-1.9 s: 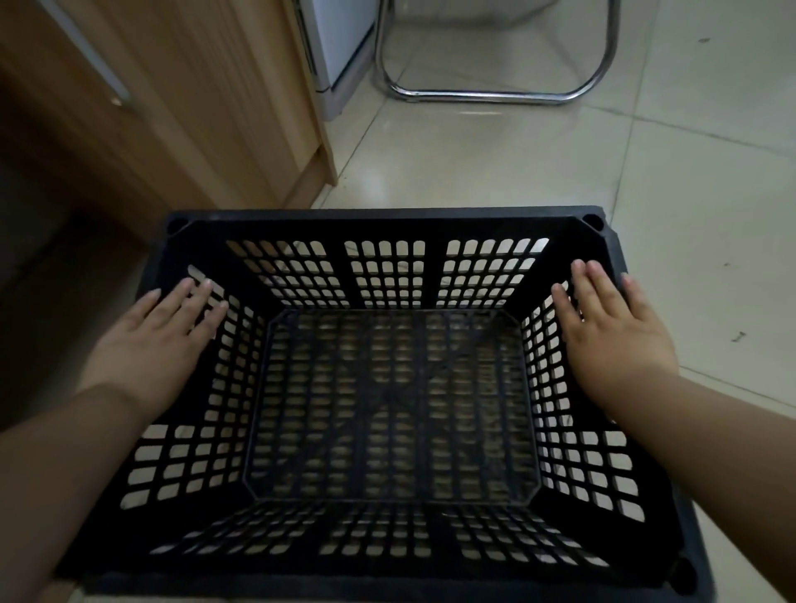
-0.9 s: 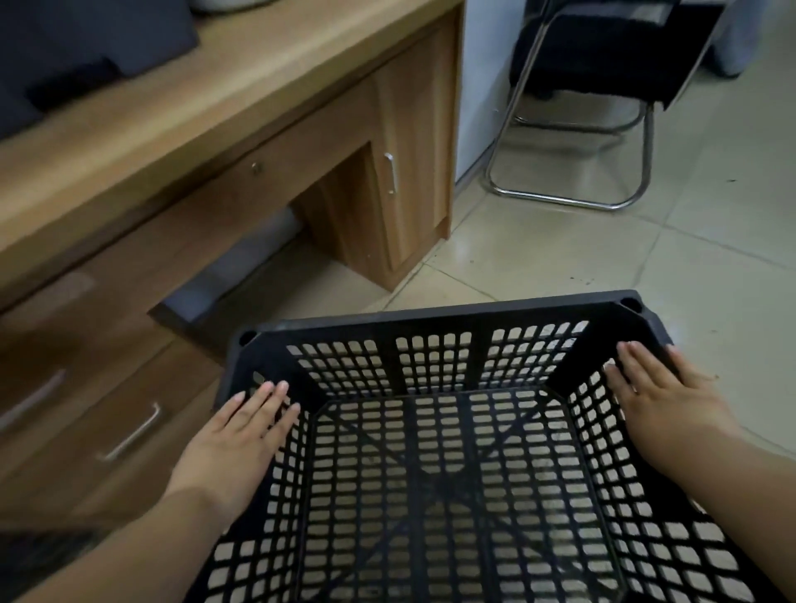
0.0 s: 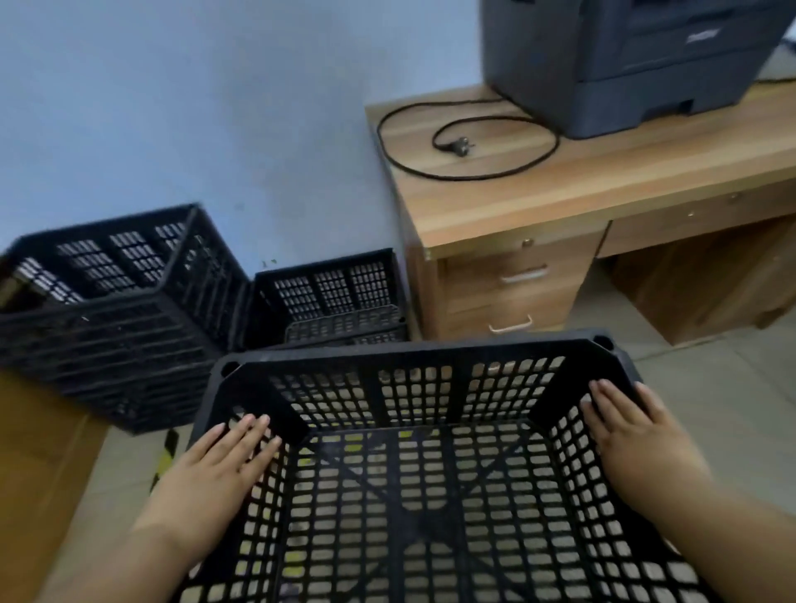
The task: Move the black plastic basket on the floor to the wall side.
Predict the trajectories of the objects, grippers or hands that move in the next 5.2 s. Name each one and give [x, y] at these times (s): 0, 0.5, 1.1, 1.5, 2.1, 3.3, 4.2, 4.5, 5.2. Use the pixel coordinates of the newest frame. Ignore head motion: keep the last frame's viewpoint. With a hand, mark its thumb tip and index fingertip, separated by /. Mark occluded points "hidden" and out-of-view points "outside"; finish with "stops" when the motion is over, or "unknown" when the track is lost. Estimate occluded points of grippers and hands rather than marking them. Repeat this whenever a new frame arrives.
black plastic basket: [423, 497] [258, 466] [290, 377] [296, 332] [292, 269] [304, 240] [292, 234] stops
black plastic basket: [118, 305] [118, 305] [118, 305] [118, 305] [118, 305] [118, 305] [118, 305] [118, 305] [139, 308]
left hand: [240, 470]/[284, 419] [64, 450]/[118, 401] [163, 363]/[196, 330] [192, 320]/[216, 292] [211, 259]/[228, 236] [210, 253]/[237, 223] [186, 232]/[199, 199] [88, 251]/[103, 217] [9, 289]/[18, 261]
right hand: [602, 438]/[577, 389] [412, 403]/[400, 363] [403, 337]/[399, 313] [398, 293]/[395, 274] [384, 237]/[382, 225] [375, 199]/[383, 201] [290, 196]/[293, 193] [218, 226]/[209, 206] [171, 247]/[174, 231]

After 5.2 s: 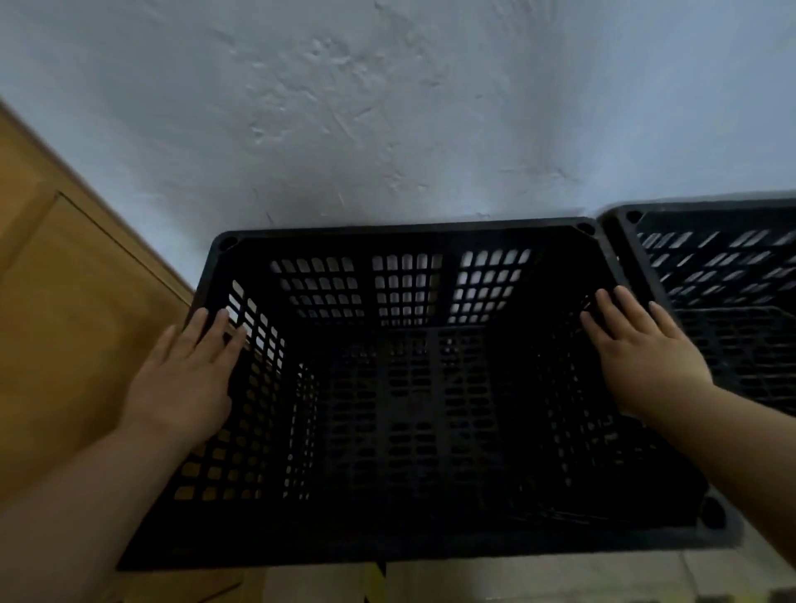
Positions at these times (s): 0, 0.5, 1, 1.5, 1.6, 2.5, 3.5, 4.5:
black plastic basket: [410, 392] [411, 378] [413, 372] [417, 367] [415, 370] [423, 387] [411, 396] [401, 374]
left hand: [234, 379]/[244, 311] [217, 369]/[246, 307] [210, 374]/[251, 304] [216, 368]/[255, 297] [215, 369]/[256, 297] [229, 370]/[258, 301] [205, 398]/[237, 312] [248, 365]/[251, 292]
right hand: [605, 345]/[585, 294] [614, 358]/[590, 311] [637, 348]/[586, 298] [641, 346]/[597, 287] [645, 355]/[597, 294] [647, 362]/[605, 297] [619, 370]/[598, 310] [591, 333]/[590, 274]

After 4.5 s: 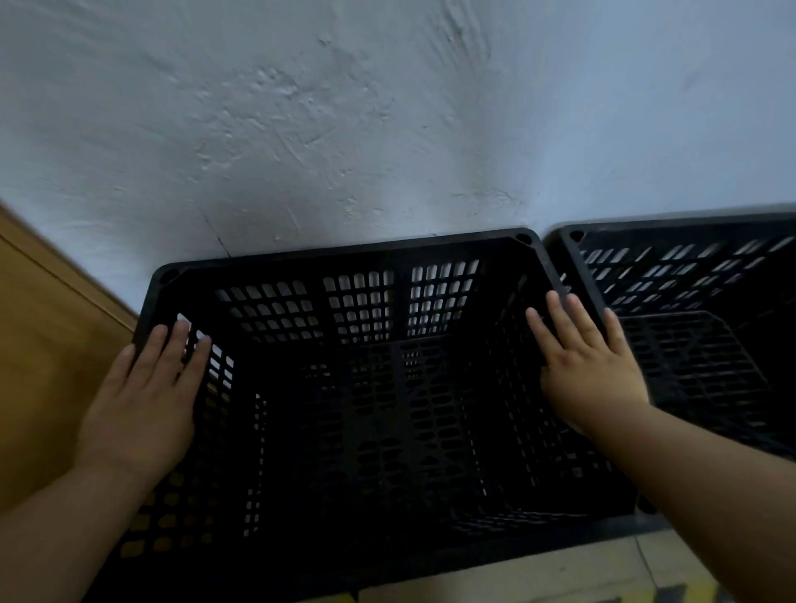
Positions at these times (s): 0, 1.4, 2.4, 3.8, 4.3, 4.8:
black plastic basket: [696, 348] [733, 340] outside outside hidden hidden
left hand: [201, 398]/[201, 323] [583, 345]/[583, 292] [659, 371]/[724, 302] outside unknown
right hand: [540, 348]/[536, 293] outside outside outside unknown

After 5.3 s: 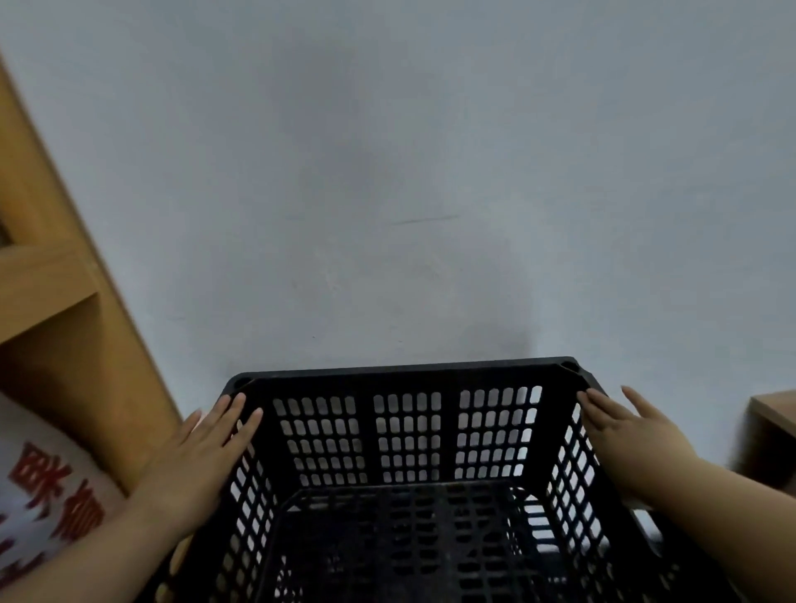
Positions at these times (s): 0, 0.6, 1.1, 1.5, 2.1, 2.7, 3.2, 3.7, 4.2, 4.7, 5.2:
black plastic basket: [408, 497] [386, 490] [385, 492] [381, 536] [379, 570] [378, 566] [374, 558] [373, 536] [378, 535] outside outside
left hand: [212, 468]/[250, 392] [210, 496]/[234, 427] [199, 546]/[239, 455] [216, 512]/[227, 446] [193, 538]/[225, 453] [193, 533]/[226, 449] [196, 535]/[224, 452] [206, 524]/[221, 448] [201, 528]/[225, 451] [298, 482]/[294, 413] [572, 427]/[560, 359]
right hand: [611, 457]/[579, 397] [550, 475]/[540, 433] [566, 498]/[543, 435] [547, 467]/[536, 414] [571, 489]/[553, 436] [563, 484]/[547, 432] [562, 492]/[552, 437] [559, 489]/[546, 430] [585, 530]/[559, 453] [574, 457]/[585, 399] [783, 466]/[792, 407]

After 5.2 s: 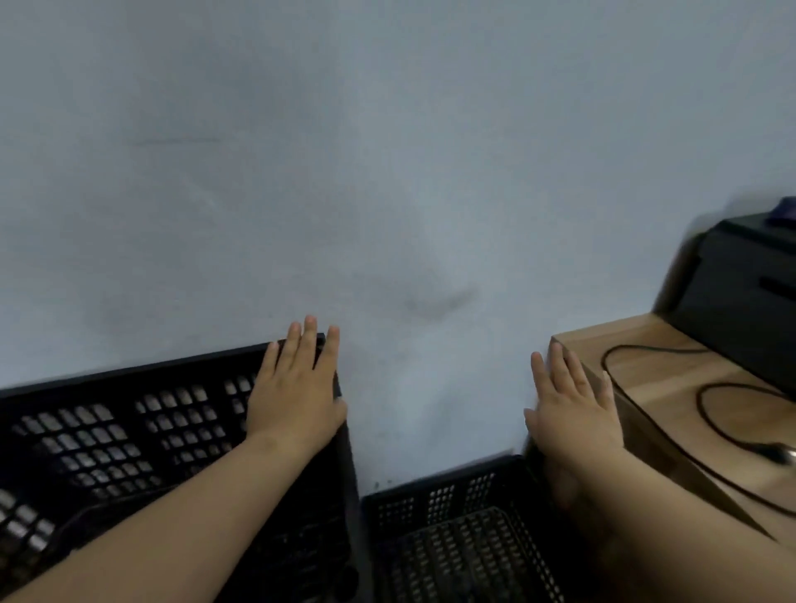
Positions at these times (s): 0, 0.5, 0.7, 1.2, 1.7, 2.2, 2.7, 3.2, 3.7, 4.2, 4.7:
black plastic basket: [460, 541] [460, 541] [460, 541] [460, 541] [470, 552] [490, 586] outside outside outside hidden outside
left hand: [342, 382]/[330, 312] [447, 525]/[433, 460] [428, 574]/[411, 516] [396, 575]/[384, 535] [381, 565]/[384, 524] [389, 596]/[392, 551] outside outside outside unknown
right hand: [526, 398]/[540, 345] [595, 476]/[585, 428] [574, 503]/[562, 460] [543, 525]/[531, 492] [540, 518]/[530, 490] [565, 538]/[549, 511] [612, 597]/[589, 563] outside outside outside outside

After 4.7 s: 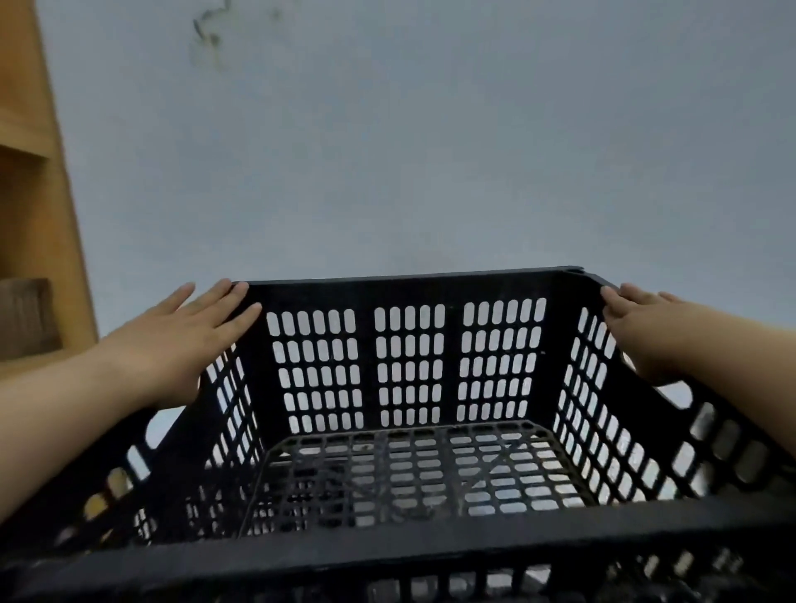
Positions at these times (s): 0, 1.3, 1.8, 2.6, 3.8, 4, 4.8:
black plastic basket: [408, 448] [166, 402] [174, 407] [144, 428] [136, 441] [134, 443] [138, 448]
left hand: [180, 358]/[260, 292] [78, 369]/[124, 335] [91, 385]/[138, 351] [68, 405]/[114, 355] stops
right hand: [633, 344]/[605, 301] [333, 376]/[339, 337] [328, 385]/[334, 352] [316, 385]/[322, 348] [302, 396]/[309, 347] [306, 383]/[311, 347] [316, 386]/[320, 348]

